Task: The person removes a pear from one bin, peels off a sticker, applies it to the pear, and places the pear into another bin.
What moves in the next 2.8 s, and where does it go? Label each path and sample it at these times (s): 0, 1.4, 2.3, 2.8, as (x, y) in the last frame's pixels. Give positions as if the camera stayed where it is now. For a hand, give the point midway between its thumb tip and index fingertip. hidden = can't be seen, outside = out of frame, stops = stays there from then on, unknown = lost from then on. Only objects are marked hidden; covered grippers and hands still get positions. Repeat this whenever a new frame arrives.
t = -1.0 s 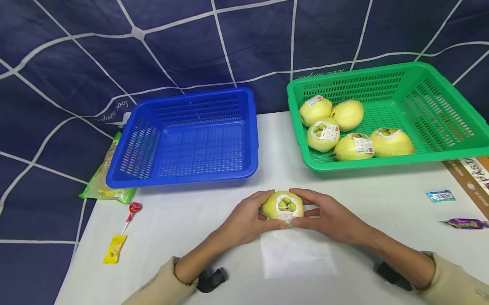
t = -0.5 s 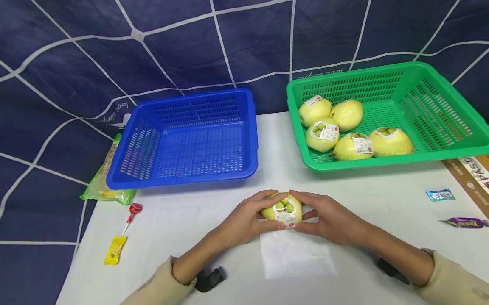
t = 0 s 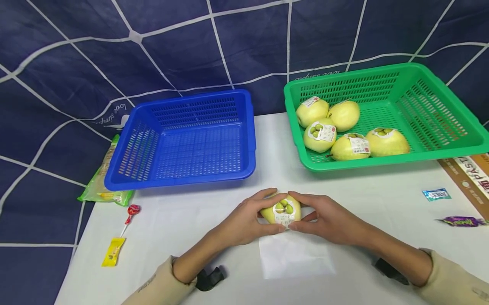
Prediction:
yellow-green pear with sticker: (280, 210) (281, 211) (396, 97) hidden
left hand: (285, 214) (284, 215) (389, 93) unknown
right hand: (283, 214) (425, 144) stops

